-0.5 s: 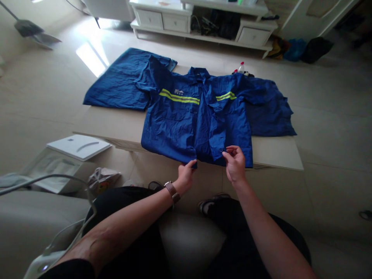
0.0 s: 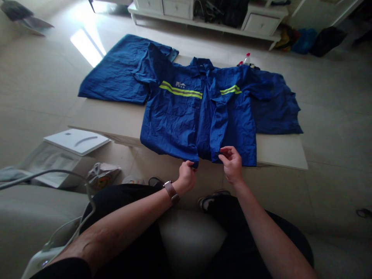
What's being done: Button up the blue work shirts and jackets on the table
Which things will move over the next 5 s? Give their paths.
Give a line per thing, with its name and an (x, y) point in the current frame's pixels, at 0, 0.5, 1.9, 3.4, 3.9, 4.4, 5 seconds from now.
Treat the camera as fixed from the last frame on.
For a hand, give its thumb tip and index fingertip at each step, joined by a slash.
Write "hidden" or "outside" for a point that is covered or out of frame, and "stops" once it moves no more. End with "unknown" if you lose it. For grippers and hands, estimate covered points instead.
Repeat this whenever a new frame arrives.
blue work shirt with yellow reflective stripes: (202, 112) (202, 112) (200, 112) (197, 112) (197, 113) (197, 113) (194, 115)
left hand: (193, 162)/(189, 163) (199, 158)/(194, 161) (208, 162)/(203, 168) (207, 162)/(205, 159) (203, 160)/(202, 162) (200, 165)/(192, 171) (197, 153)/(199, 151)
right hand: (219, 154)/(222, 151) (217, 155)/(216, 153) (208, 160)/(208, 160) (206, 159)/(210, 159) (207, 162)/(208, 163) (205, 156)/(209, 153) (209, 157)/(211, 148)

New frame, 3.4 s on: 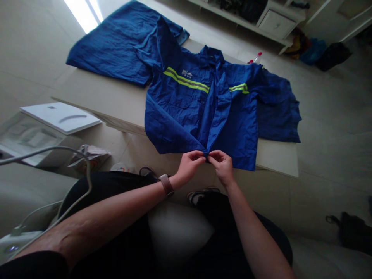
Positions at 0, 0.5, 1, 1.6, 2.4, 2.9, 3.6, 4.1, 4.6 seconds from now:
left hand: (207, 159)/(205, 156) (203, 156)/(201, 158) (199, 161)/(189, 167) (197, 148)/(199, 146) (192, 148)/(194, 148) (195, 144)/(199, 145) (204, 148)/(203, 147) (202, 147)/(203, 148) (201, 145)/(204, 143)
right hand: (206, 156)/(209, 156) (206, 159)/(207, 160) (205, 153)/(209, 150) (209, 154)/(213, 145) (204, 152)/(207, 150) (204, 152)/(205, 150) (204, 152)/(204, 147) (208, 151)/(206, 150) (216, 153)/(211, 144)

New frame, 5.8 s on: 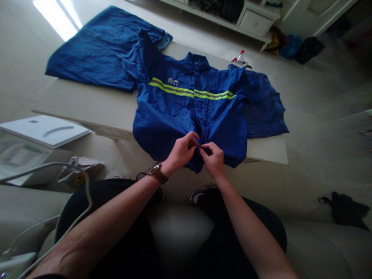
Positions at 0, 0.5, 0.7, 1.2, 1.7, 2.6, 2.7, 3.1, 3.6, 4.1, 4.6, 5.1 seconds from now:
blue work shirt with yellow reflective stripes: (193, 107) (194, 107) (194, 107) (191, 109) (189, 107) (185, 115) (185, 119) (188, 126) (192, 126) (192, 125) (191, 128) (190, 128)
left hand: (195, 147)/(199, 141) (199, 146)/(197, 139) (199, 146)/(196, 139) (189, 152)/(195, 146) (187, 151)/(194, 144) (184, 158)/(189, 149) (183, 161)/(189, 153) (182, 170)/(187, 165) (182, 150)/(182, 146) (186, 143)/(190, 141) (189, 144)/(195, 143) (191, 145)/(196, 143)
right hand: (200, 148)/(199, 150) (201, 148)/(199, 149) (203, 146)/(202, 148) (234, 134)/(234, 128) (241, 126)/(242, 122) (218, 147)/(217, 147) (207, 155)/(208, 155) (193, 156)/(190, 145) (198, 151)/(195, 146) (202, 147)/(201, 142) (202, 148)/(199, 140) (198, 144)/(198, 142)

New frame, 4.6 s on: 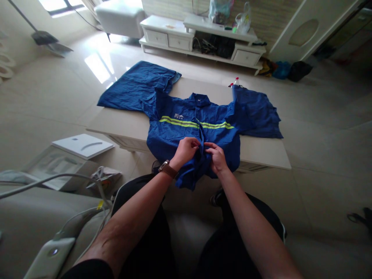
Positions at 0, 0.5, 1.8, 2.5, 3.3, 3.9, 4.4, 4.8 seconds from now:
left hand: (197, 148)/(201, 146) (198, 148)/(202, 147) (203, 149)/(201, 146) (200, 150)/(201, 144) (199, 157)/(199, 147) (197, 167)/(198, 160) (193, 153)/(193, 150) (194, 150)/(196, 151)
right hand: (206, 149)/(204, 144) (203, 147)/(203, 146) (203, 149)/(201, 149) (204, 146)/(205, 148) (212, 150)/(209, 147) (204, 153)/(203, 150) stops

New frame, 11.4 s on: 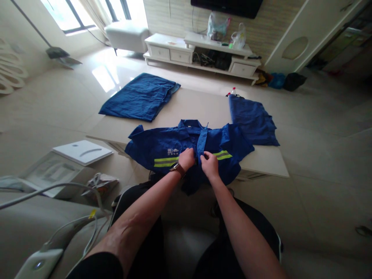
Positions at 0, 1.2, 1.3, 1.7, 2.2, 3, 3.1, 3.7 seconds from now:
left hand: (194, 158)/(193, 155) (191, 151)/(195, 151) (192, 151)/(195, 151) (193, 152)/(196, 148) (199, 152)/(197, 146) (196, 154)/(196, 147) (195, 154)/(196, 147) (194, 163)/(197, 153)

